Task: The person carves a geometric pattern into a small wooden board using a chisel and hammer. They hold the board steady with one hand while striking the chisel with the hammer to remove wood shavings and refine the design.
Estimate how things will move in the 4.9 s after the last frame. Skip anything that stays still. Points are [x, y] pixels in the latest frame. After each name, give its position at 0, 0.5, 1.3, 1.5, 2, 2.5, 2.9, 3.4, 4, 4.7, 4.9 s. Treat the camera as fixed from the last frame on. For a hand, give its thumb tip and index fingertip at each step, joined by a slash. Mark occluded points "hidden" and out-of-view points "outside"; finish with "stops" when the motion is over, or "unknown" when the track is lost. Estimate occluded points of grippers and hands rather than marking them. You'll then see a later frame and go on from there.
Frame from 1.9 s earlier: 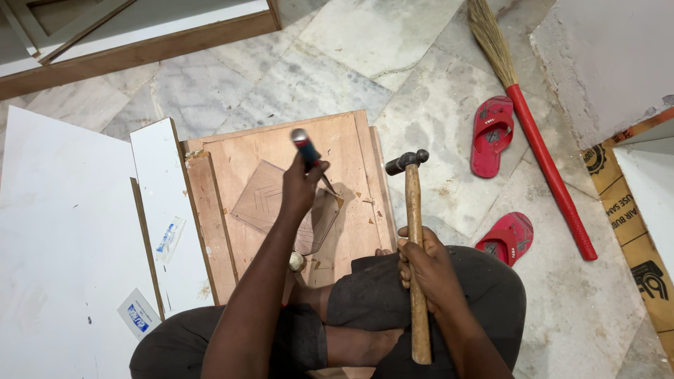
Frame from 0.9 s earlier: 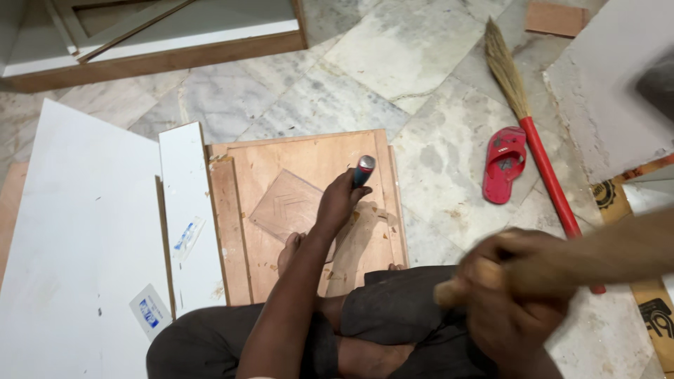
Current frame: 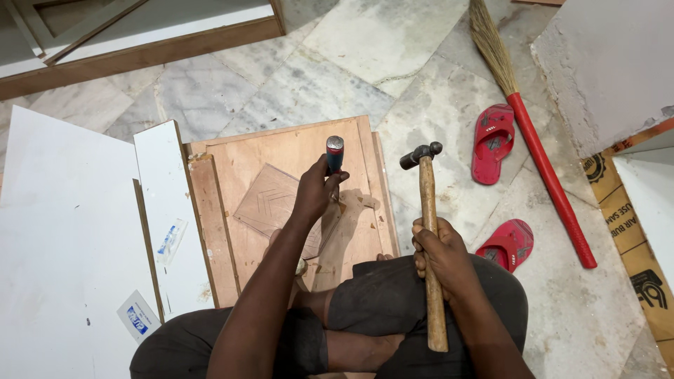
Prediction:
ball-peen hammer with wooden handle: [430, 228] [436, 228] [425, 244] [423, 245] [560, 204] [435, 249] [499, 200] [656, 274] [422, 249] [368, 225] [354, 190]
chisel with blue and red handle: [334, 174] [350, 184] [310, 185] [325, 178] [354, 189] [328, 179] [335, 173] [353, 186] [311, 180] [262, 204] [271, 198]
left hand: [339, 175]/[338, 165] [362, 188]/[354, 177] [314, 179]/[309, 175] [333, 178]/[326, 171] [368, 195]/[361, 182] [339, 176]/[330, 168] [345, 171]/[336, 164] [362, 190]/[355, 181] [311, 172]/[309, 169] [266, 212]/[275, 198] [275, 213]/[283, 197]
right hand: [415, 226]/[413, 227] [418, 238]/[416, 227] [412, 240]/[412, 248] [413, 238]/[411, 246] [505, 270]/[491, 244] [424, 239]/[423, 248] [481, 231]/[468, 221] [597, 300]/[578, 279] [410, 242]/[408, 247] [358, 231]/[371, 215] [353, 204]/[361, 181]

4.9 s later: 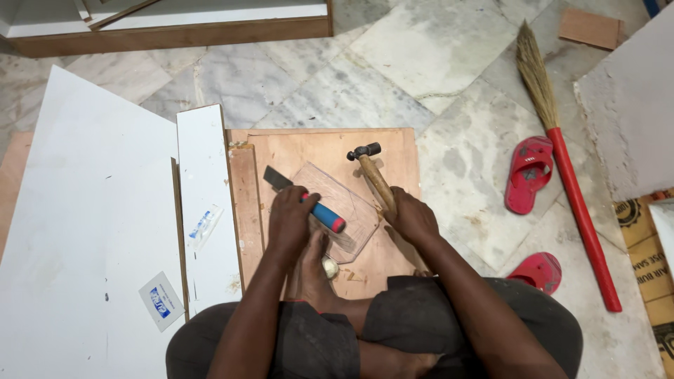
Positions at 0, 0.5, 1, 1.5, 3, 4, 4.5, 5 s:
chisel with blue and red handle: [303, 197] [352, 186] [420, 171] [416, 234] [355, 224] [348, 227] [344, 227] [338, 219]
small wooden board with geometric pattern: [334, 211] [334, 211] [318, 208] [292, 218] [316, 200] [321, 200] stops
left hand: [306, 213]/[316, 197] [357, 202]/[372, 181] [363, 204]/[353, 187] [307, 210]/[307, 197] [324, 210]/[316, 185] [331, 211]/[322, 185] stops
right hand: [383, 213]/[392, 192] [359, 221]/[365, 205] [420, 197]/[415, 196] [420, 270]/[411, 261] [354, 262]/[366, 229] [339, 267]/[356, 230] [335, 268]/[351, 229] [328, 259]/[345, 220]

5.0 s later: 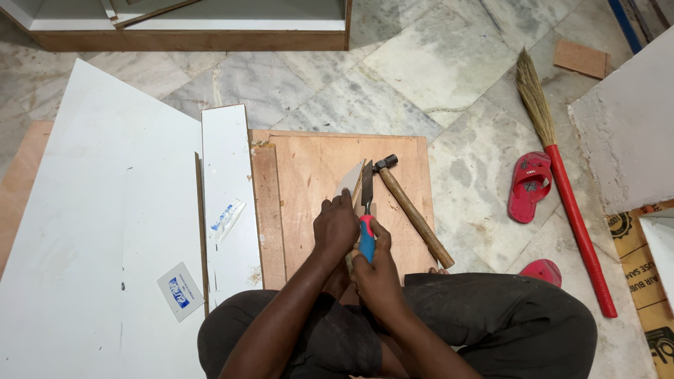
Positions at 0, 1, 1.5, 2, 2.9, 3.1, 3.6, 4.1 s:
ball-peen hammer with wooden handle: [411, 210] [411, 210] [411, 210] [411, 210] [407, 212] [387, 212] [389, 215] [364, 193]
chisel with blue and red handle: [366, 218] [377, 232] [358, 218] [380, 208] [354, 208] [354, 208] [364, 201] [341, 188]
small wooden board with geometric pattern: [344, 200] [334, 217] [339, 205] [317, 199] [307, 206] stops
left hand: [351, 216]/[342, 191] [353, 227]/[348, 190] [351, 214]/[338, 182] [308, 189]/[301, 172] [358, 245]/[356, 244] [357, 234]/[355, 233] [376, 211]/[371, 192] [344, 212]/[336, 202]
right hand: [357, 255]/[371, 219] [367, 267]/[381, 235] [349, 244]/[366, 210] [380, 224]/[373, 230] [413, 231]/[423, 225] [388, 234]/[400, 217] [376, 243]/[371, 228] [420, 253]/[418, 235]

